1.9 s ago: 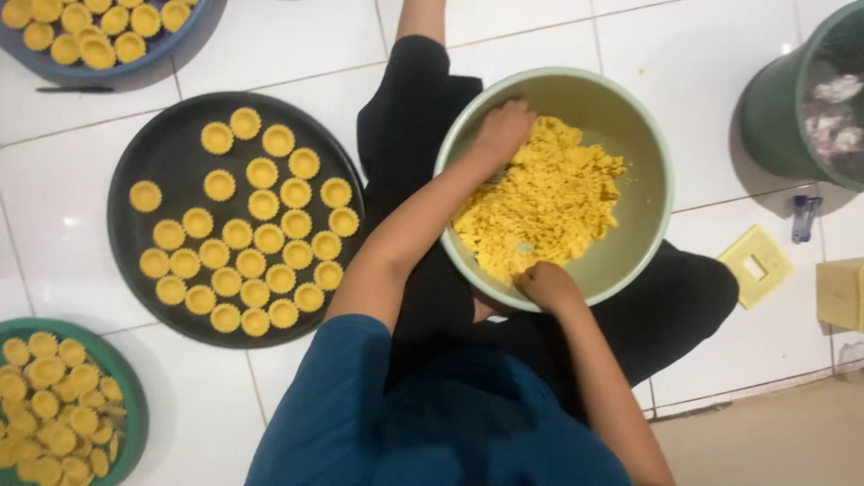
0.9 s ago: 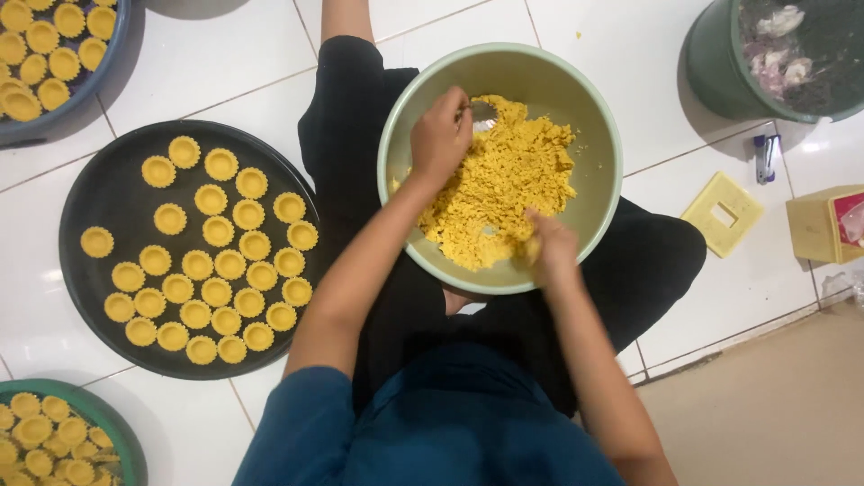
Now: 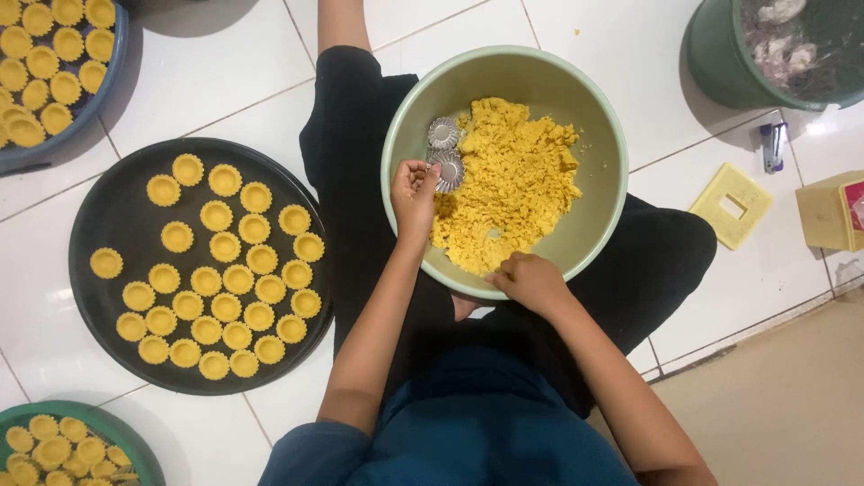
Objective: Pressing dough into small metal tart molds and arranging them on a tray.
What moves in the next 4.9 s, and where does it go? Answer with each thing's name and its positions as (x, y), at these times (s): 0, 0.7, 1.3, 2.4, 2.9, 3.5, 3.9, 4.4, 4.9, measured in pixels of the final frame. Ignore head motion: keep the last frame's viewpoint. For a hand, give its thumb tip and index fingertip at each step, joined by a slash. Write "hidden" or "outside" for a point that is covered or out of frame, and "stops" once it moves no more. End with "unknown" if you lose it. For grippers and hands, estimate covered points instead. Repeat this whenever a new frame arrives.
small fluted metal tart mold: (444, 171) (444, 175) (463, 205) (497, 208) stops
left hand: (437, 166)/(430, 167) (435, 167)/(426, 170) (448, 179)/(462, 183) (500, 210)/(496, 196) (494, 207)/(486, 206) (497, 207)/(487, 211) (504, 212)/(490, 212) (500, 210)/(485, 212) (492, 210)/(484, 207)
right hand: (495, 277)/(509, 283) (491, 270)/(496, 273) (484, 269)/(501, 284) (500, 210)/(506, 200) (497, 216)/(499, 206) (499, 213)/(513, 183) (501, 217)/(513, 187) (499, 222)/(516, 188) (494, 223)/(513, 187)

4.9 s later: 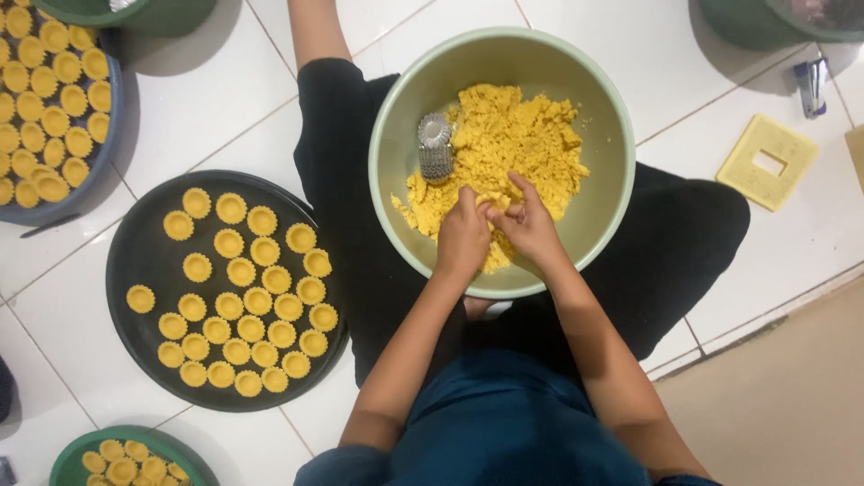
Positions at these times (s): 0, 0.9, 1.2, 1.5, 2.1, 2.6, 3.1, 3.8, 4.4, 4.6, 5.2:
right hand: (493, 217)/(509, 175) (492, 216)/(510, 176) (495, 213)/(507, 178) (492, 213)/(506, 177) (492, 212)/(501, 177) (492, 210)/(504, 171) (499, 215)/(500, 180) (499, 212)/(502, 179) (498, 211)/(506, 175) (499, 214)/(510, 174) (466, 221)/(468, 208)

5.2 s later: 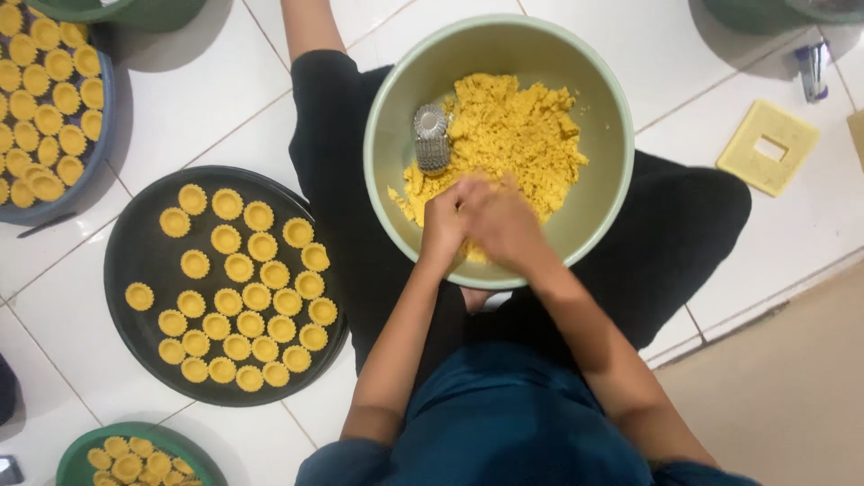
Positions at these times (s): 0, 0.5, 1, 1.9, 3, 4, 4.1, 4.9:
left hand: (486, 194)/(483, 190) (484, 197)/(483, 186) (494, 203)/(497, 187) (487, 195)/(488, 182) (487, 198)/(480, 189) (470, 184)/(482, 176) (478, 190)/(477, 179) (479, 196)/(481, 181)
right hand: (462, 213)/(465, 200) (494, 186)/(503, 155) (507, 186)/(506, 154) (498, 189)/(502, 149) (522, 172)/(502, 153) (470, 228)/(466, 191) (487, 181)/(480, 159) (483, 188)/(465, 165)

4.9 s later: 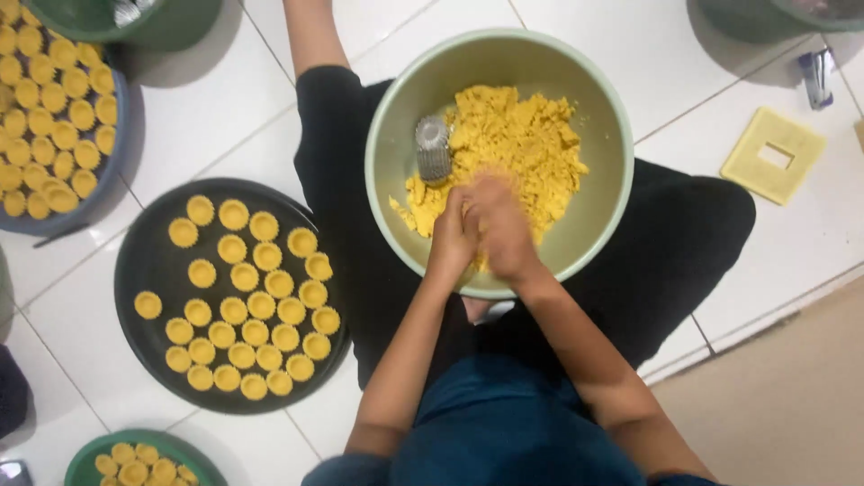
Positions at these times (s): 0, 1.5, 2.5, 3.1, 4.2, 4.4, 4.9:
small fluted metal tart mold: hidden (490, 226) (438, 241) (213, 302) stops
small fluted metal tart mold: (432, 132) (432, 132) (432, 132) (432, 132) hidden hidden (450, 166)
left hand: (476, 210)/(479, 195) (467, 189)/(488, 192) (432, 207)/(442, 211) (170, 290)/(201, 290) (449, 126)/(450, 119) (446, 135)/(447, 121) (442, 162)/(435, 158)
right hand: (478, 204)/(461, 180) (523, 242)/(477, 181) (471, 194)/(438, 189) (450, 256)/(460, 223) (504, 270)/(511, 271) (510, 273)/(513, 262) (532, 241)/(549, 270)

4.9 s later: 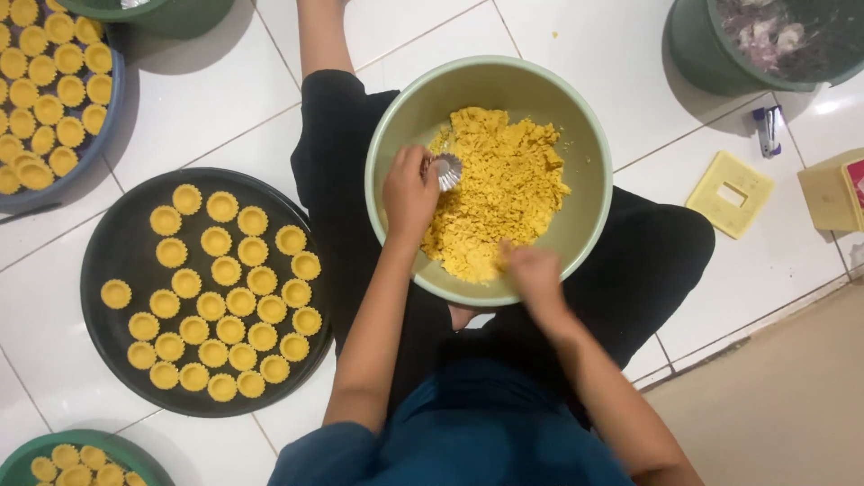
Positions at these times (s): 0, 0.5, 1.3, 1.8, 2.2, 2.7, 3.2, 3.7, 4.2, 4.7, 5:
small fluted metal tart mold: (444, 171) (451, 198) (446, 191) (443, 192) (443, 192) (458, 209) (471, 218) (473, 207) (485, 217) stops
left hand: (437, 167)/(431, 162) (443, 192)/(439, 190) (439, 188)/(432, 186) (437, 189)/(432, 188) (435, 189)/(431, 187) (443, 202)/(446, 196) (464, 200)/(472, 197) (451, 180)/(470, 187) (494, 216)/(479, 213) (493, 218)/(488, 210) (492, 211)/(478, 217)
right hand: (516, 249)/(530, 277) (499, 256)/(501, 253) (510, 274)/(516, 270) (488, 282)/(511, 291) (502, 270)/(516, 270) (472, 280)/(493, 286) (473, 197)/(485, 220) (470, 230)/(486, 201) (492, 220)/(497, 208) (496, 223)/(496, 205) (489, 223)/(497, 197)

